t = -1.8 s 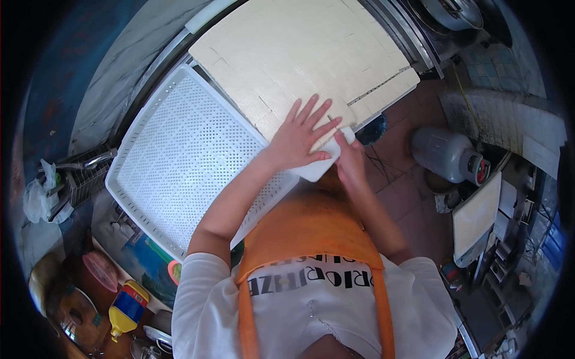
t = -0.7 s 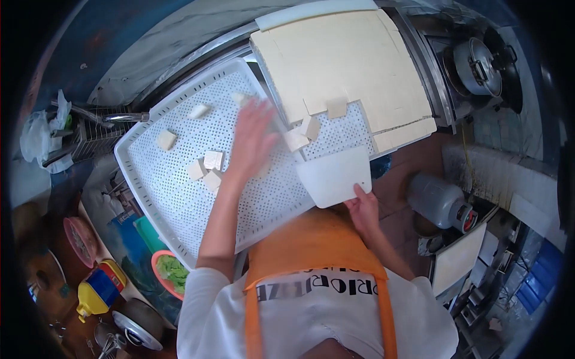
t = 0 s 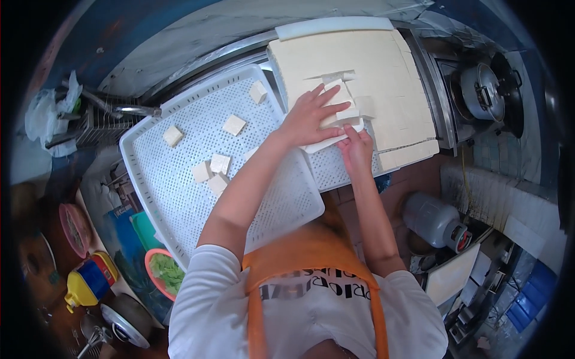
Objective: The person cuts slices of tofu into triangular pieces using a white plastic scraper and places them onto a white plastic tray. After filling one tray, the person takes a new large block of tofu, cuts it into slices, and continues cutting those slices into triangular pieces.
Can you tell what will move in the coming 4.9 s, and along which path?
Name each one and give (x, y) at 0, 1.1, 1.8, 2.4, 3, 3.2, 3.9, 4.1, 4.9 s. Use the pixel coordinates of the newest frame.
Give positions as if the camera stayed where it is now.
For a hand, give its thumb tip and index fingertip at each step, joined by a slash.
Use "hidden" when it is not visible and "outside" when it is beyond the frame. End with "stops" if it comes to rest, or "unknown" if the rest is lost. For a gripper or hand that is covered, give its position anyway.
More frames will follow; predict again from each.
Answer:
white plastic scraper: (334, 135) (336, 157) (330, 98) (319, 84) (309, 71) (317, 64) (227, 149) (208, 190) (350, 134)
left hand: (343, 134)/(346, 106) (304, 116)/(303, 90) (342, 96)/(337, 65) (170, 191)/(173, 171) (272, 52)/(269, 45) (279, 52)/(275, 46) (233, 173)/(226, 162) (219, 195)/(212, 188) (201, 214)/(200, 201)
right hand: (346, 125)/(344, 120) (355, 170)/(354, 165) (343, 91)/(339, 86) (221, 165)/(225, 165) (324, 82)/(322, 80) (328, 67)/(327, 66) (266, 149)/(262, 143) (248, 177)/(236, 172) (358, 139)/(363, 113)

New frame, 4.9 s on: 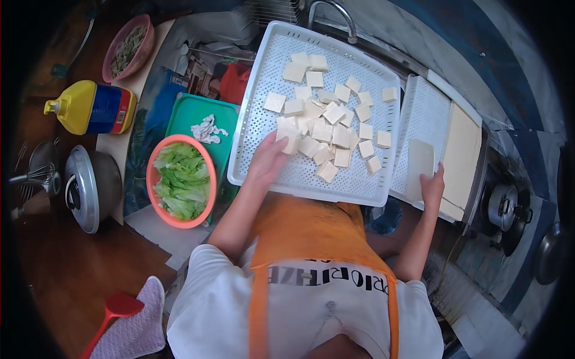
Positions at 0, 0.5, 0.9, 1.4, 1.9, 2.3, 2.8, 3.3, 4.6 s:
white plastic scraper: (420, 168) (307, 150) (293, 157) (291, 165) (331, 142) (303, 143) (289, 145) (333, 127) (293, 150)
tofu slice: (287, 140) (286, 141) (281, 144) (274, 153) hidden hidden hidden hidden hidden
tofu slice: (293, 107) (293, 107) (293, 107) (293, 107) (283, 132) (269, 138) (258, 141) hidden hidden
tofu slice: (303, 92) (303, 92) (303, 92) (303, 92) (303, 92) (303, 92) (303, 92) (282, 116) (253, 146)
left hand: (285, 137)/(288, 128) (289, 150)/(285, 129) (288, 153)/(282, 134) (275, 160)/(274, 143) (289, 133)/(285, 121) (281, 135)/(275, 122) (279, 138)/(278, 121) (286, 116)/(290, 96) (269, 138)/(268, 125)
right hand: (424, 175)/(438, 160) (327, 172)/(330, 155) (312, 178)/(312, 162) (308, 174)/(310, 161) (345, 155)/(350, 142) (321, 163)/(321, 148) (312, 170)/(308, 155) (346, 145)/(349, 134) (312, 160)/(313, 148)

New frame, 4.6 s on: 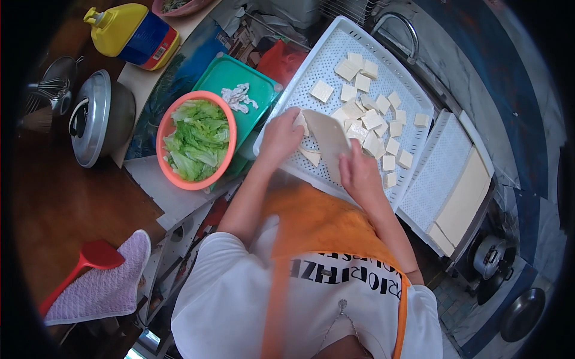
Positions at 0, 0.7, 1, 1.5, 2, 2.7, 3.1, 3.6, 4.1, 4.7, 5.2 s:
white plastic scraper: (328, 142) (368, 131) (345, 126) (340, 124) (372, 107) (383, 135) (356, 130) (340, 133) (386, 141) (381, 151) (346, 147)
tofu slice: (322, 91) (325, 94) (327, 103) (326, 104) hidden hidden hidden hidden hidden hidden hidden
tofu slice: hidden hidden hidden hidden hidden hidden hidden hidden (338, 143) (339, 155) (321, 127)
left hand: (304, 123)/(306, 110) (324, 104)/(326, 90) (328, 110)/(329, 100) (326, 110)/(328, 99) (331, 93)/(334, 82) (334, 123)/(339, 113) (330, 108)/(330, 96) (325, 117)/(331, 104) (324, 130)/(332, 115) (335, 159)/(339, 145) (323, 129)/(322, 114)
right hand: (344, 157)/(348, 146) (375, 155)/(380, 144) (356, 152)/(361, 142) (350, 152)/(355, 142) (378, 126)/(385, 118) (391, 151)/(398, 140) (363, 159)/(368, 147) (351, 164)/(354, 153) (390, 160)/(396, 151) (388, 170)/(394, 161) (356, 175)/(361, 164)

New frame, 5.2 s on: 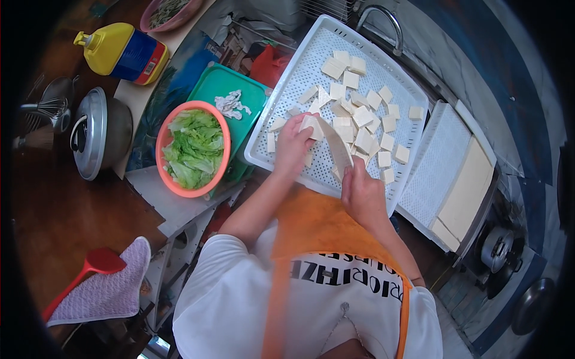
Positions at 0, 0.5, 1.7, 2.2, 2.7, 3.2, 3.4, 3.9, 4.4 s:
white plastic scraper: (335, 145) (328, 150) (349, 144) (334, 142) (391, 148) (366, 153) (358, 151) (358, 153) (411, 179)
tofu slice: hidden hidden hidden hidden hidden (337, 130) (334, 128) (347, 140) hidden
left hand: (313, 129)/(312, 115) (315, 136)/(315, 124) (331, 128)/(332, 112) (326, 133)/(327, 118) (332, 148)/(339, 141) (339, 132)/(338, 127) (338, 133)/(340, 119) (349, 144)/(351, 130) (363, 145)/(356, 133)
right hand: (347, 173)/(350, 161) (341, 176)/(343, 163) (359, 174)/(363, 162) (343, 171)/(348, 160) (399, 164)/(406, 155) (373, 180)/(379, 169) (367, 181)/(372, 169) (365, 182)/(370, 171) (417, 192)/(424, 186)

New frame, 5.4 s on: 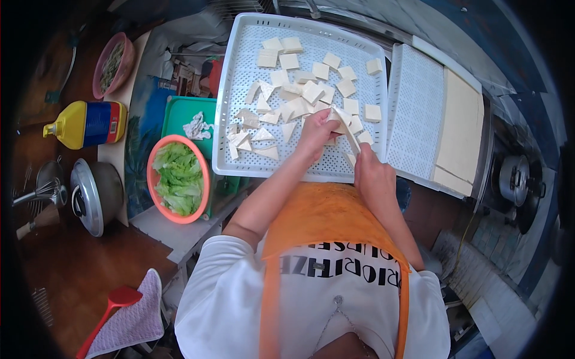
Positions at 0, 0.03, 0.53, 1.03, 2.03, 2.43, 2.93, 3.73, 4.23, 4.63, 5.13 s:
white plastic scraper: (347, 131) (347, 131) (394, 154) (387, 152) (365, 142) (349, 143) (349, 150) (356, 136) (321, 139) (320, 144) (371, 128)
tofu slice: hidden hidden hidden hidden (315, 156) (315, 156) (315, 156) (311, 142) (303, 124) (303, 134) hidden
left hand: (339, 122)/(343, 113) (340, 123)/(344, 115) (324, 134)/(324, 132) (328, 137)/(330, 133) (342, 127)/(343, 120) (338, 134)/(344, 120) (337, 143)/(342, 133) (307, 148)/(309, 134) (309, 130)/(308, 111) (309, 140)/(310, 123) (305, 127)/(303, 123)
right hand: (360, 159)/(363, 150) (361, 159)/(364, 150) (402, 166)/(408, 157) (397, 163)/(403, 154) (374, 166)/(380, 157) (363, 169)/(366, 162) (365, 164)/(368, 158) (369, 154)/(374, 146) (340, 162)/(342, 152) (340, 160)/(340, 149) (383, 142)/(387, 133)

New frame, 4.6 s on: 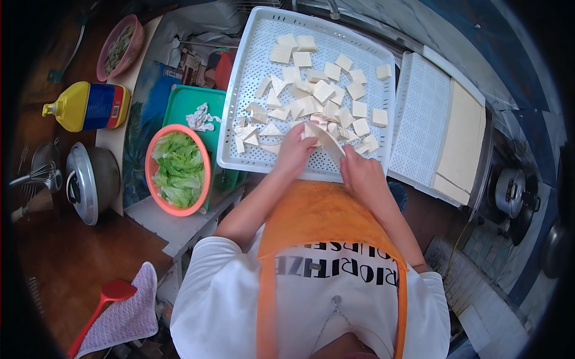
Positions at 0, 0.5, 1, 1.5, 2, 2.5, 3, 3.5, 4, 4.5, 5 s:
white plastic scraper: (328, 144) (379, 133) (363, 138) (325, 132) (313, 137) (354, 123) (304, 120) (292, 127) (355, 115) (322, 118) (321, 118)
tofu slice: hidden hidden (326, 121) (311, 121) (299, 130) hidden hidden hidden hidden hidden hidden
tofu slice: hidden hidden hidden hidden hidden hidden (290, 107) (280, 119) hidden hidden hidden
left hand: (317, 140)/(318, 123) (312, 126)/(310, 122) (321, 130)/(320, 119) (312, 125)/(313, 115) (301, 135)/(303, 123) (298, 92)/(303, 81) (290, 112)/(289, 97) (283, 127)/(282, 112) (304, 106)/(303, 95) (301, 112)/(300, 100) (291, 113)/(292, 100)
right hand: (347, 161)/(348, 151) (390, 147)/(395, 138) (375, 152)/(380, 145) (342, 158)/(344, 148) (331, 156)/(333, 144) (369, 138)/(373, 126) (328, 146)/(330, 140) (317, 149)/(318, 137) (367, 130)/(372, 120) (341, 143)/(342, 133) (340, 143)/(342, 135)

